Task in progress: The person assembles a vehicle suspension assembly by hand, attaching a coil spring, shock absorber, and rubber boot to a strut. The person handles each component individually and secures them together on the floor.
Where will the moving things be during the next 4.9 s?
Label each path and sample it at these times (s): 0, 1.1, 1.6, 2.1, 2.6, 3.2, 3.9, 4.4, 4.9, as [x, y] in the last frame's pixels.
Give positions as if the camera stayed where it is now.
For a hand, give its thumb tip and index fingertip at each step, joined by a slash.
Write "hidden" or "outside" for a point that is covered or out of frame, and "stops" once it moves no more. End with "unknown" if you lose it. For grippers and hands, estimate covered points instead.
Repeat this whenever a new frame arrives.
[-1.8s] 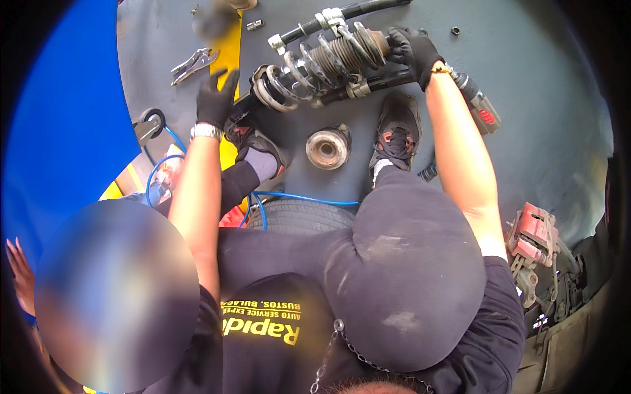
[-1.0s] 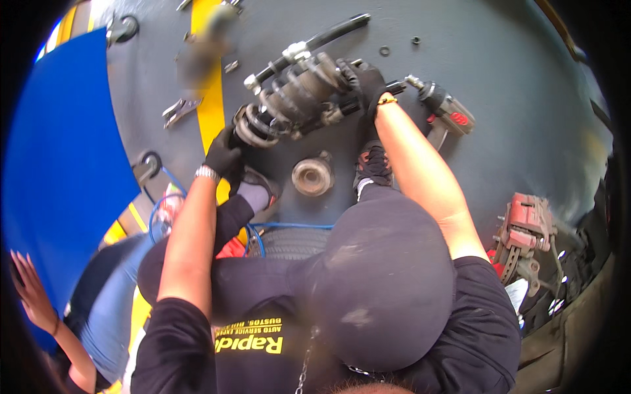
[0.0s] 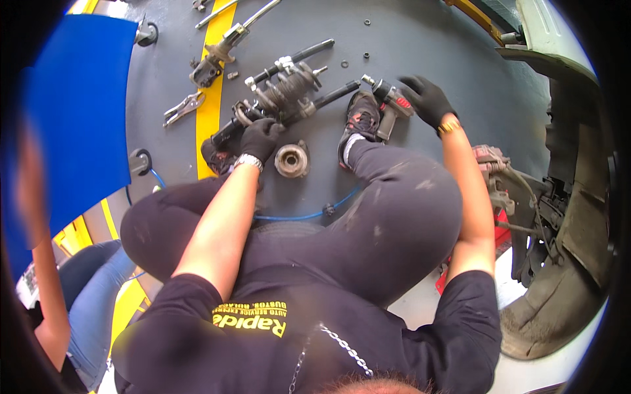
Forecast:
strut with coil spring and compressor clamps: [278, 94] [280, 108] [280, 107] [278, 107] [276, 106] [283, 103] [277, 102] stops
ribbed rubber dust boot: [294, 84] [295, 100] [296, 100] [296, 100] [294, 98] [304, 92] [297, 91] stops
left hand: [278, 126]/[274, 122] [256, 130]/[247, 107] [254, 130]/[248, 106] [250, 130]/[247, 105] [248, 130]/[246, 106] [254, 126]/[243, 112] [294, 174]/[286, 165] [290, 176]/[284, 157] [288, 177]/[282, 157]
right hand: [402, 92]/[400, 80] [311, 92]/[306, 87] [317, 87]/[313, 86] [317, 92]/[302, 82] [318, 89]/[308, 82] [348, 62]/[351, 53] [411, 114]/[409, 112] [326, 93]/[332, 81] [306, 77]/[313, 82]

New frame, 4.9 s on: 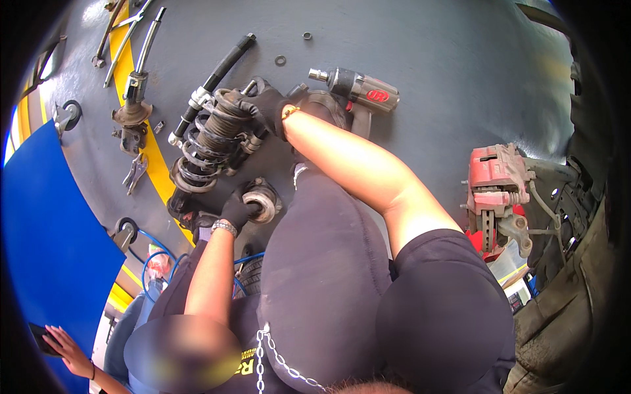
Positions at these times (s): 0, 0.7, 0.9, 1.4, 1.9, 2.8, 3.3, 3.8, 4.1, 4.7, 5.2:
right hand: [229, 99]/[245, 93] [236, 104]/[246, 104] [268, 73]/[269, 70] [234, 99]/[241, 92] [233, 100]/[247, 81] [239, 99]/[247, 87] [233, 92]/[244, 89] [233, 94]/[245, 89] [249, 93]/[248, 83] [252, 92]/[245, 85] [254, 87]/[248, 83]

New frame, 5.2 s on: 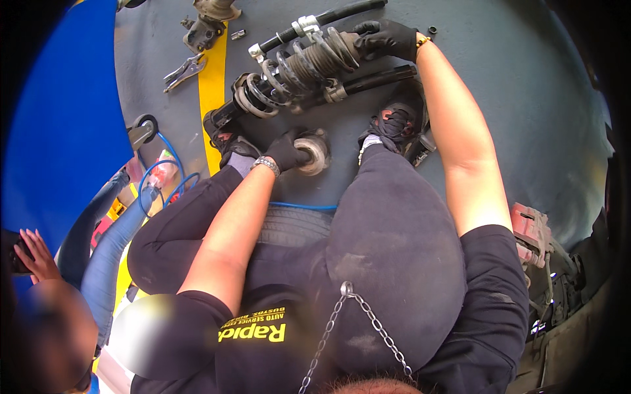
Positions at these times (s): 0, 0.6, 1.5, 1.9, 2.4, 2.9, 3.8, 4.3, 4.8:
ribbed rubber dust boot: [323, 56] [320, 58] [353, 50] [377, 43] [506, 62] [479, 59] [497, 76] stops
black rubber bump stop: hidden hidden hidden hidden [349, 45] [349, 45] [407, 22] [423, 62] [385, 38]
left hand: [307, 157]/[302, 129] [306, 158]/[301, 129] [352, 76]/[339, 38] [354, 73]/[339, 34] [351, 72]/[336, 31] [303, 90]/[279, 61] [297, 98]/[276, 68] stops
right hand: [359, 44]/[350, 37] [347, 47]/[338, 34] [348, 41]/[350, 43] [412, 54]/[403, 45] [529, 89]/[524, 82] [476, 47]/[484, 30] [437, 13]/[398, 0] [455, 67]/[411, 17] [390, 22]/[388, 24]

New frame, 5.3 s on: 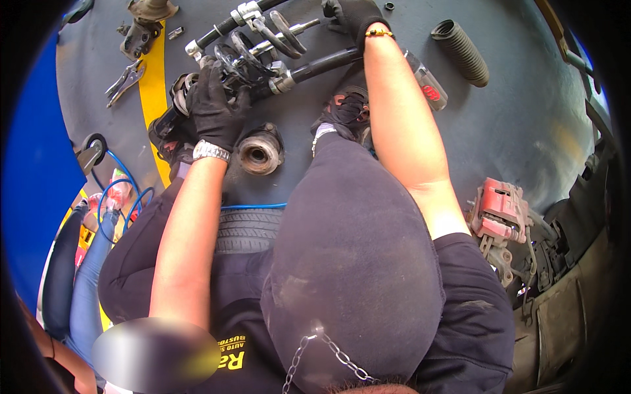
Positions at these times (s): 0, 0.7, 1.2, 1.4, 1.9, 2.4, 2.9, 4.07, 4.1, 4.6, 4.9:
black rubber bump stop: [332, 10] [310, 24] [295, 27] [291, 24] [339, 2] [402, 37] [393, 48] [297, 30] stops
right hand: [327, 21]/[331, 12] [310, 8]/[317, 13] [303, 30]/[296, 22] [302, 32]/[290, 23] [330, 5]/outside [329, 75]/outside [334, 71]/outside [305, 36]/[298, 19] [304, 36]/[296, 20] [293, 38]/[285, 18] [292, 39]/[286, 21]

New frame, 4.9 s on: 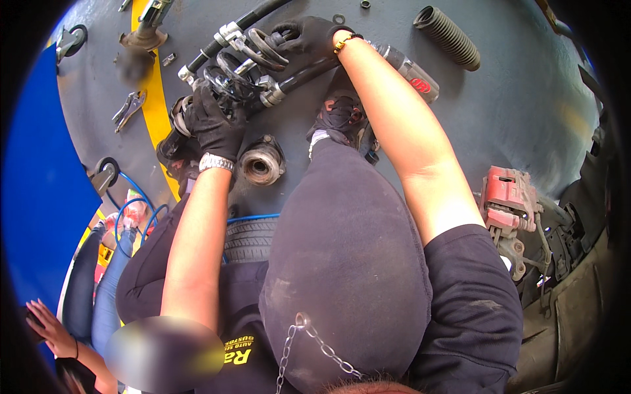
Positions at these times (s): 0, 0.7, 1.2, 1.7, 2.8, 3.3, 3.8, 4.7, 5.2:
black rubber bump stop: [279, 39] [431, 12] [431, 66] [292, 171] [264, 155] [281, 134] [290, 79] [316, 100] [327, 68]
left hand: [238, 105]/[204, 84] [269, 78]/[252, 51] [336, 25]/[337, 26] [245, 80]/[251, 62] [253, 158]/[256, 122] [240, 142]/[253, 110] [238, 98]/[240, 76] [303, 92]/[291, 46] [267, 95]/[285, 79]
right hand: [279, 51]/[272, 34] outside [429, 65]/[408, 23] [315, 194]/[266, 145] [284, 168]/[247, 123] [300, 140]/[270, 101] [309, 105]/[314, 47] [305, 137]/[304, 112] [314, 96]/[321, 79]

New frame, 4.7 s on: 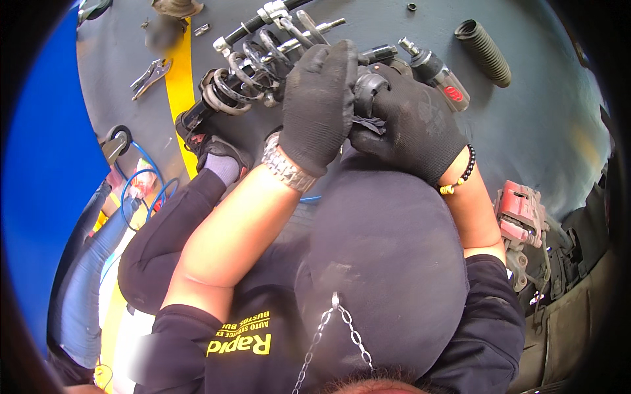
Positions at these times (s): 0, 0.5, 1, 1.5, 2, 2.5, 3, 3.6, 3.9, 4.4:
strut with coil spring and compressor clamps: [261, 63] [261, 63] [261, 63] [271, 63] [267, 57] [278, 67] [280, 69] stops
black rubber bump stop: [367, 94] [377, 64] [422, 48] [422, 50] [409, 57] [435, 64] [444, 89] [465, 121] [446, 174] [440, 187]
left hand: [352, 84]/[350, 37] [310, 80]/[328, 68] [345, 21]/[349, 13] [331, 19]/[345, 22] [317, 17]/[330, 26] [328, 33]/[337, 16] [323, 34]/[332, 17] [327, 32]/[336, 11] [322, 32]/[334, 18] [334, 28]/[343, 14]
right hand: [350, 128]/[353, 104] [362, 89]/[368, 73] [431, 55]/[427, 46] [426, 59]/[424, 51] [422, 52]/[420, 47] [455, 42]/[413, 43] [474, 61]/[431, 57] [534, 83]/[433, 59] [500, 202]/[394, 99] [446, 266]/[403, 93]

